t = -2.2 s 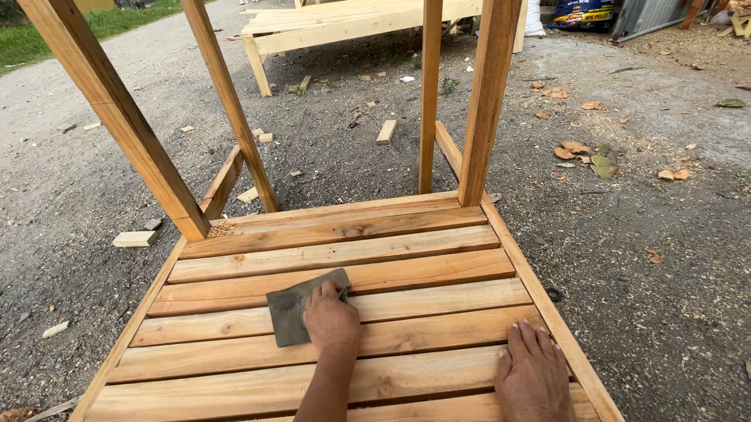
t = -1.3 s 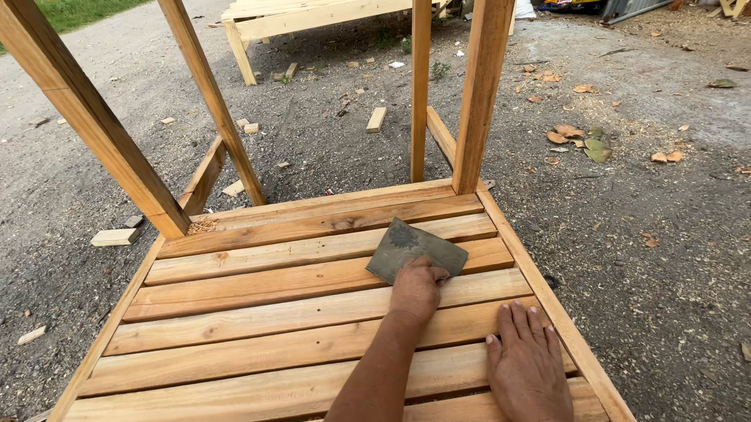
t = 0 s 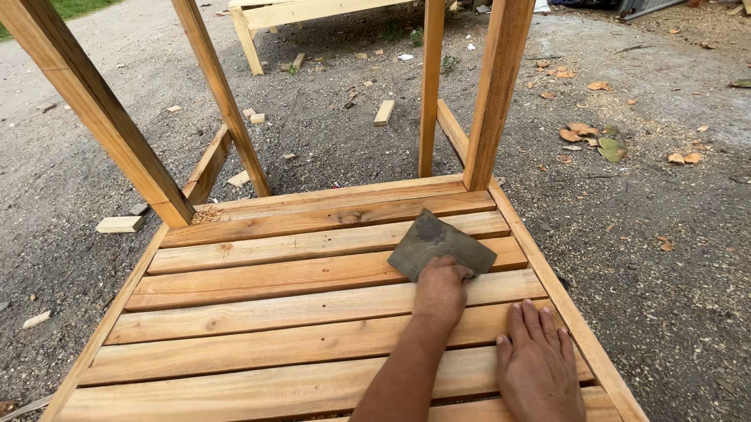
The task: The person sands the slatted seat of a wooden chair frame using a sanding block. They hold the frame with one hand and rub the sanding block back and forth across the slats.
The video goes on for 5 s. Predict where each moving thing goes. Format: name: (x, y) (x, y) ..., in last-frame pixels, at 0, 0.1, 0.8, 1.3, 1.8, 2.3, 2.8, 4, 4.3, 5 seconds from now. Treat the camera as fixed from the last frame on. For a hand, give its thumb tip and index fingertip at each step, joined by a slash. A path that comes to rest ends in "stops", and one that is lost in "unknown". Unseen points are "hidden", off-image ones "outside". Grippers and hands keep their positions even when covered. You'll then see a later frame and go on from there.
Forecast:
dark gray sandpaper sheet: (440, 249) (386, 254) (276, 269) (249, 271) (259, 274) (200, 302) (177, 323) (133, 327) (135, 329) (147, 334)
left hand: (458, 282)/(471, 274) (398, 289)/(413, 278) (297, 298)/(303, 288) (262, 305)/(273, 292) (269, 302)/(278, 292) (219, 323)/(230, 308) (215, 320)/(217, 317) (168, 309)/(175, 298) (170, 318)/(176, 308) (179, 325)/(189, 315)
right hand: (503, 334)/(521, 305) (504, 334)/(521, 307) (395, 323)/(415, 290) (318, 319)/(337, 286) stops

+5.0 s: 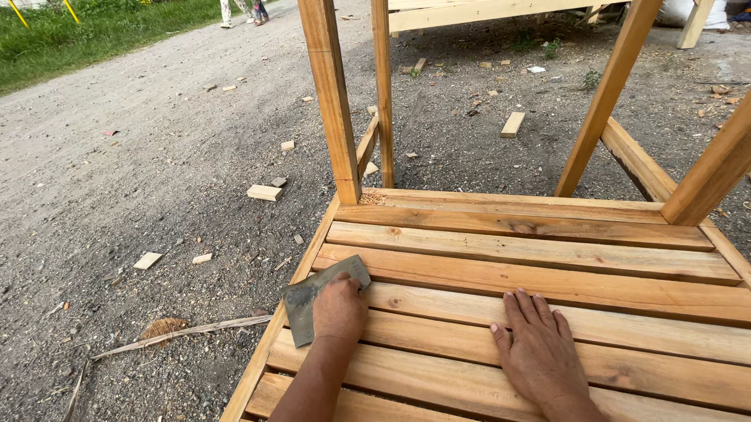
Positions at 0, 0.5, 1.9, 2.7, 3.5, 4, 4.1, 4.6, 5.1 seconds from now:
dark gray sandpaper sheet: (325, 297) (324, 297) (336, 279) (379, 280) (342, 278) (472, 294) (410, 286) (499, 299) (473, 297)
left hand: (353, 295)/(359, 288) (352, 295)/(356, 291) (346, 308)/(359, 297) (388, 316)/(406, 311) (349, 313)/(367, 302) (483, 332)/(500, 327) (420, 326)/(438, 317) (518, 341)/(532, 339) (495, 339)/(506, 335)
right hand: (496, 327)/(510, 300) (496, 327)/(510, 300) (496, 327)/(511, 300) (498, 325)/(510, 299) (503, 324)/(508, 298) (569, 329)/(566, 306) (598, 340)/(593, 317) (655, 361)/(649, 341) (736, 399)/(725, 376)

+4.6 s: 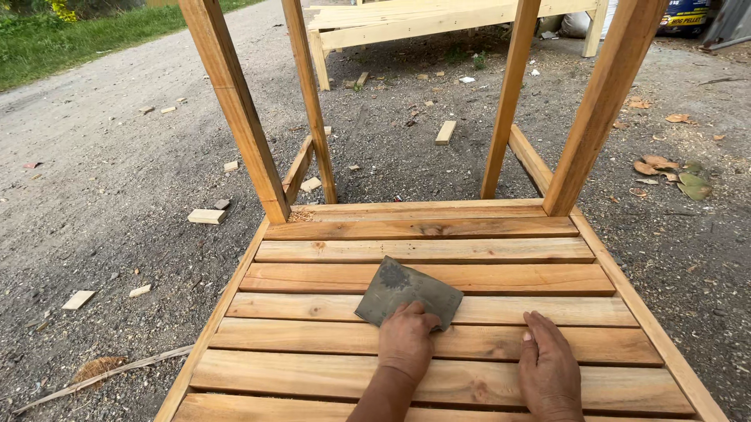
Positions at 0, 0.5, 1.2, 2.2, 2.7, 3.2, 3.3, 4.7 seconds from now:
dark gray sandpaper sheet: (408, 297) (385, 297) (515, 301) (386, 297) (451, 326) (444, 326) (425, 327) (265, 386)
left hand: (426, 331)/(437, 328) (405, 332)/(415, 327) (542, 332)/(556, 331) (409, 328)/(419, 320) (470, 378)/(483, 365) (466, 371)/(478, 361) (442, 365)/(454, 358) (303, 387)/(303, 350)
right hand: (530, 332)/(528, 316) (594, 355)/(589, 337) (659, 359)/(680, 345) (634, 339)/(643, 326) (627, 337)/(630, 326) (615, 331)/(615, 323) (613, 332)/(610, 323) (575, 328)/(579, 323)

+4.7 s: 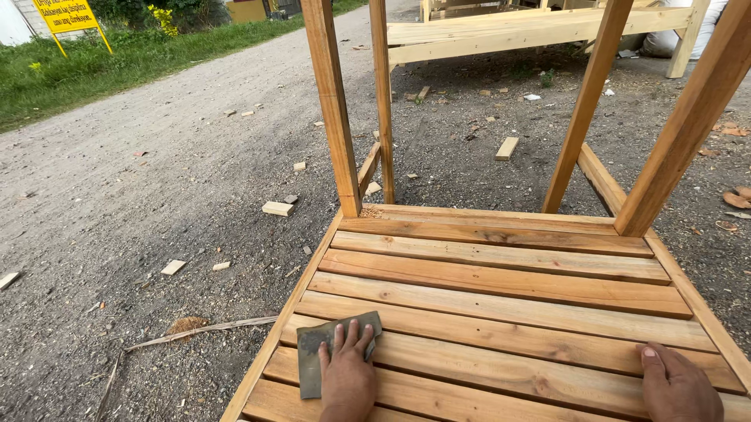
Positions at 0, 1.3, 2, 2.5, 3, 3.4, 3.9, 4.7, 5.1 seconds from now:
dark gray sandpaper sheet: (338, 351) (400, 374) (506, 399) (493, 397) (475, 391) (423, 374) (435, 376) (539, 413) (368, 390)
left hand: (371, 357)/(372, 326) (435, 385)/(425, 351) (539, 421)/(535, 378) outside/(526, 377) (512, 409)/(507, 365) (460, 389)/(455, 350) (472, 395)/(469, 352) outside/(570, 398) (410, 403)/(398, 361)
right hand: (645, 348)/(650, 345) (613, 394)/(621, 371) (619, 413)/(629, 387) outside/(636, 395) (627, 420)/(636, 396) (628, 421)/(637, 394) (625, 421)/(635, 395) outside/(637, 395) outside/(635, 394)

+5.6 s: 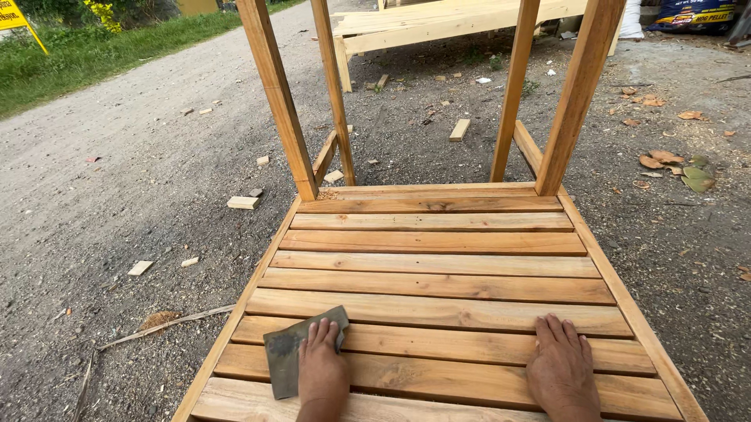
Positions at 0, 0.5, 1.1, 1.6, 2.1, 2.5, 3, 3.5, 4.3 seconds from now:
dark gray sandpaper sheet: (305, 348) (334, 350) (291, 346) (421, 350) (487, 371) (423, 359) (407, 348) (378, 369) (386, 408)
left hand: (334, 354)/(334, 321) (357, 360)/(360, 328) (317, 353)/(318, 321) (442, 369)/(452, 339) (514, 402)/(523, 368) (457, 371)/(447, 331) (440, 359)/(435, 324) (408, 382)/(410, 344) outside/(411, 387)
right hand: (540, 341)/(543, 319) (541, 341)/(545, 321) (542, 340)/(546, 319) (539, 347)/(542, 324) (574, 397)/(567, 370) (613, 407)/(613, 380) (611, 408)/(613, 378) (609, 408)/(612, 377) (549, 384)/(548, 360)

